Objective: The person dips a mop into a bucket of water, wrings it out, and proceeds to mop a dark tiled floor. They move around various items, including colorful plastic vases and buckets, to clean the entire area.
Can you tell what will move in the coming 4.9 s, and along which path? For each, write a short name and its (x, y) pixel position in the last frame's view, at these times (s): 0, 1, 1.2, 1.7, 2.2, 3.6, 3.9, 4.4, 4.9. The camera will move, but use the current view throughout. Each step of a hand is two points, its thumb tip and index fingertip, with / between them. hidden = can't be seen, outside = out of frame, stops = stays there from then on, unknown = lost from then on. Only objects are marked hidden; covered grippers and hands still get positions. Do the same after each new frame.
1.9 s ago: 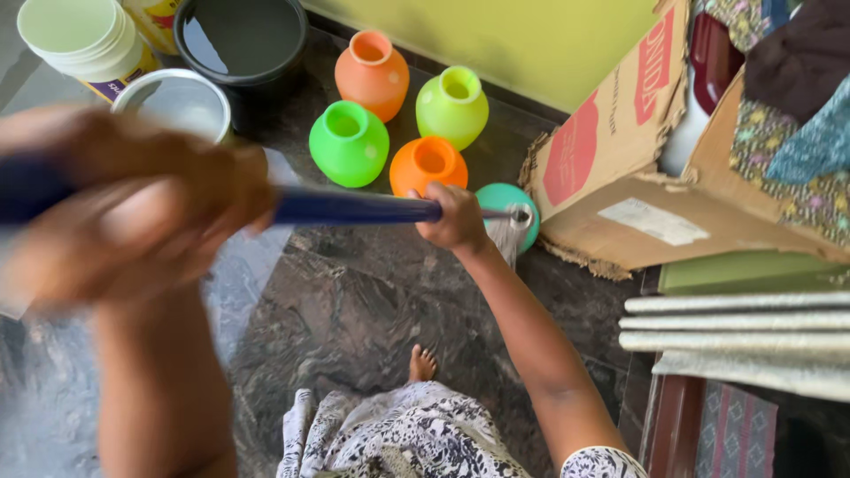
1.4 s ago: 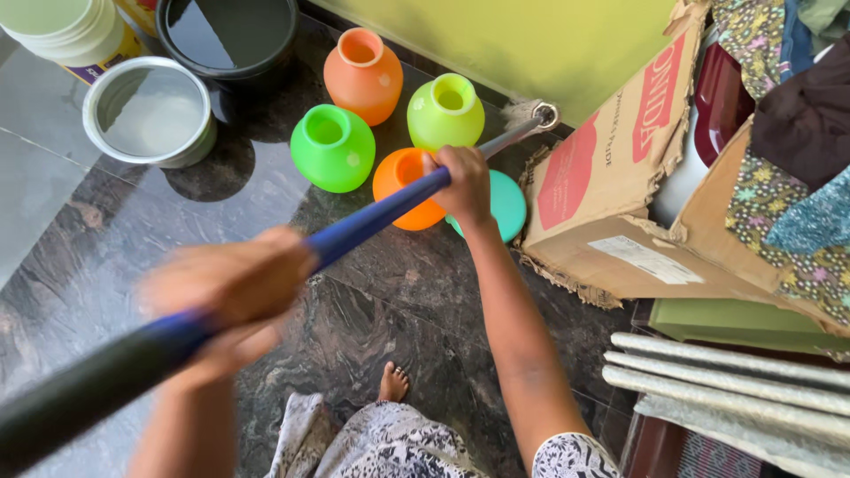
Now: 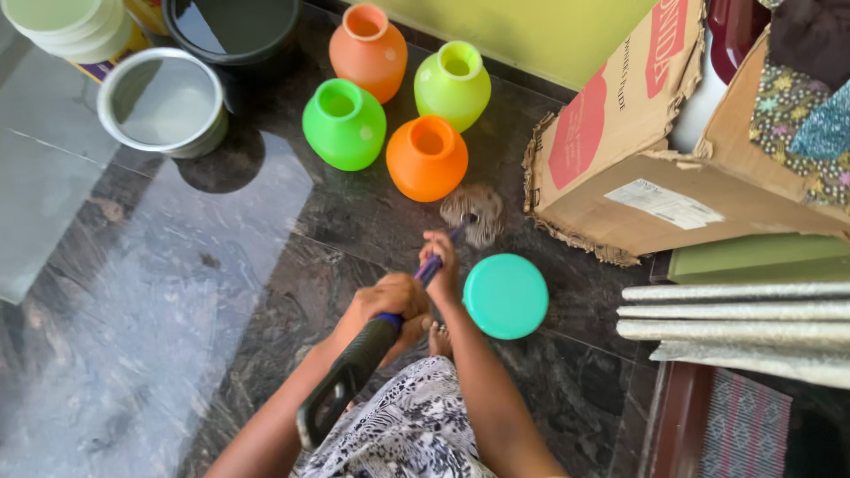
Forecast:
string mop with blue handle: (426, 271) (509, 103) (498, 73) outside outside (130, 60) (250, 206) outside outside
left hand: (427, 320)/(408, 321) (543, 115)/(527, 102) (529, 37)/(518, 36) outside outside outside (203, 112)/(207, 138) outside outside
right hand: (425, 253)/(423, 250) (489, 122)/(496, 115) (499, 75)/(493, 72) outside outside (168, 94)/(189, 105) (266, 225)/(282, 238) (60, 350)/(79, 325) outside

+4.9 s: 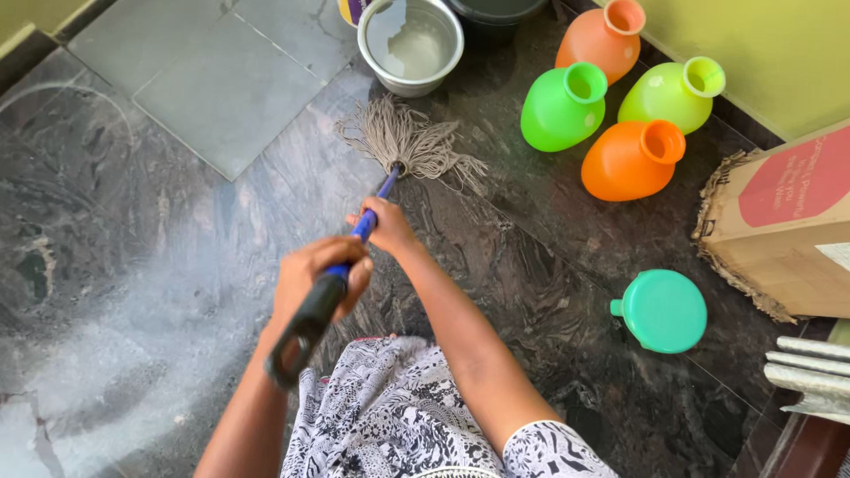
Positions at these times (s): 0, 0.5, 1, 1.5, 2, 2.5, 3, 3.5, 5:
string mop with blue handle: (365, 226) (400, 288) (561, 439) (499, 410) (252, 333) (224, 291) (395, 337) outside (581, 450)
left hand: (361, 262)/(355, 257) (316, 263)/(331, 271) (537, 441)/(541, 440) (464, 432)/(473, 424) (201, 429)/(195, 420) (42, 286)/(66, 279) (295, 296)/(303, 311) outside outside
right hand: (348, 221)/(364, 215) (399, 280)/(407, 278) (554, 427)/(566, 420) (495, 393)/(503, 393) (258, 310)/(270, 299) (245, 282)/(254, 278) (391, 323)/(401, 319) (567, 461)/(580, 457) (536, 405)/(544, 400)

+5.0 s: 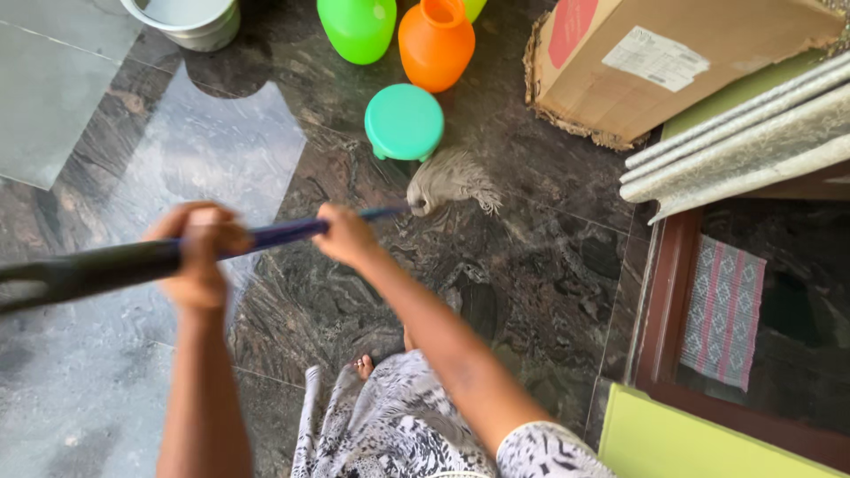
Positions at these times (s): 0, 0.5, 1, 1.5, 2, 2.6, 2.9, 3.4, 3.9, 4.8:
string mop with blue handle: (312, 228) (421, 230) (612, 225) (611, 305) (666, 276) (632, 224) (628, 229) (560, 317) (577, 261) (471, 195)
left hand: (212, 216)/(232, 217) (360, 242)/(366, 237) (595, 245)/(601, 239) (629, 287)/(635, 282) (750, 262)/(723, 256) (669, 254)/(660, 245) (671, 211)/(655, 211) (595, 263)/(586, 269) (610, 259)/(603, 252) (468, 131)/(461, 143)
right hand: (315, 232)/(324, 227) (421, 232)/(426, 227) (591, 225)/(603, 227) (581, 305)/(596, 303) (613, 260)/(622, 257) (595, 216)/(605, 215) (595, 229)/(600, 232) (537, 322)/(549, 323) (545, 250)/(548, 249) (453, 195)/(459, 210)

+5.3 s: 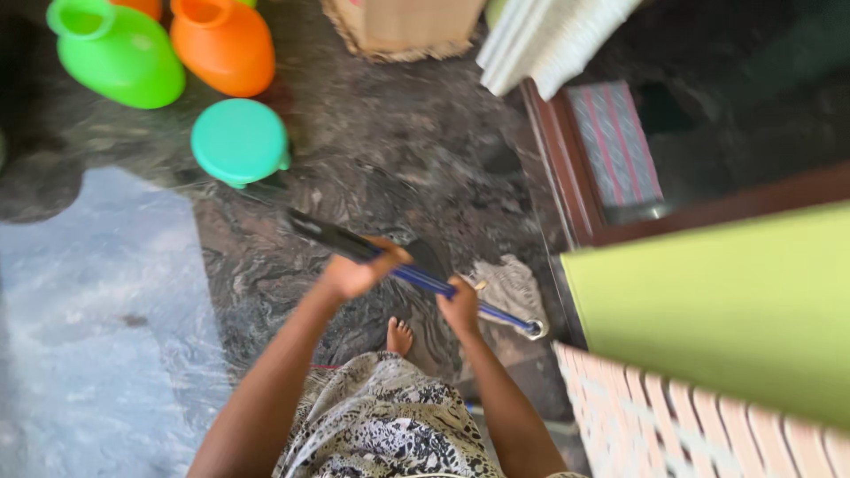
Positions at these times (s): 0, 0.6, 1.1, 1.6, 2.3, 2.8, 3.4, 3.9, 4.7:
string mop with blue handle: (438, 287) (308, 346) (161, 392) (293, 445) outside outside outside outside outside
left hand: (399, 256)/(403, 257) (226, 388)/(233, 372) outside/(12, 476) outside outside outside outside outside outside
right hand: (439, 289)/(444, 291) (310, 325)/(321, 323) (168, 376)/(182, 373) (305, 437)/(308, 429) (345, 441)/(363, 446) outside outside outside outside

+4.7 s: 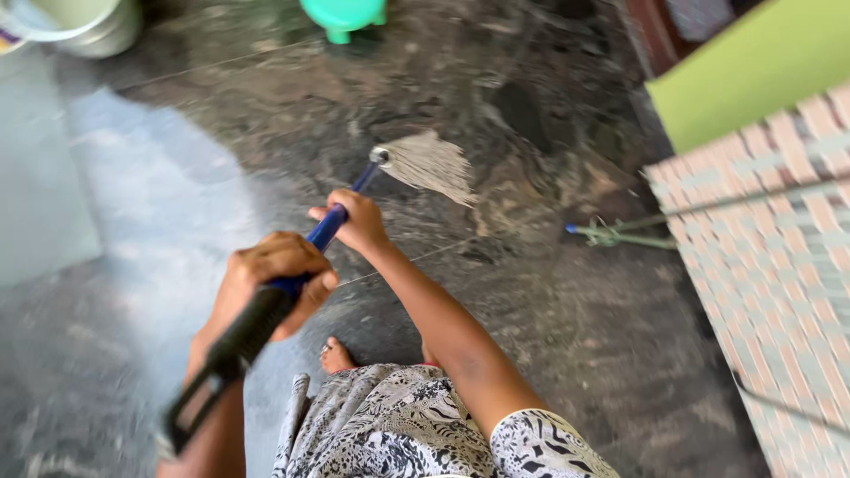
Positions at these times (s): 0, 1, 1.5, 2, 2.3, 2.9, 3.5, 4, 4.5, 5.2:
string mop with blue handle: (331, 223) (334, 265) (310, 294) outside outside outside outside outside outside outside
left hand: (332, 276)/(326, 272) (235, 273)/(254, 260) (225, 306)/(236, 298) outside outside outside outside outside outside outside
right hand: (312, 213)/(335, 214) (351, 270)/(354, 256) (341, 285)/(347, 280) (30, 252)/(10, 244) (26, 250)/outside outside outside outside outside outside

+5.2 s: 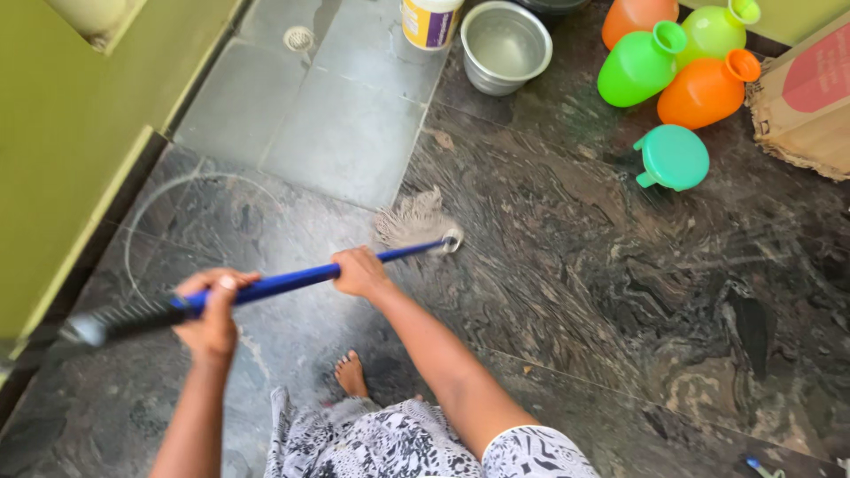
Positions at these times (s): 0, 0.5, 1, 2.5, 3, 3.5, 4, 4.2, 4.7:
string mop with blue handle: (323, 274) (466, 311) (503, 359) (443, 371) (557, 447) (341, 311) (260, 90) (290, 31) outside
left hand: (237, 278)/(245, 278) (432, 349)/(438, 339) (479, 358)/(483, 353) (371, 366)/(379, 369) (536, 476)/(537, 445) (265, 292)/(302, 272) (200, 80)/(203, 74) (277, 45)/(277, 37) (275, 8)/(276, 3)
right hand: (338, 271)/(338, 267) (465, 302)/(470, 300) (494, 352)/(503, 350) (444, 370)/(447, 362) (554, 430)/(559, 424) (359, 310)/(363, 301) (284, 111)/(280, 103) (298, 44)/(305, 34) (291, 13)/outside

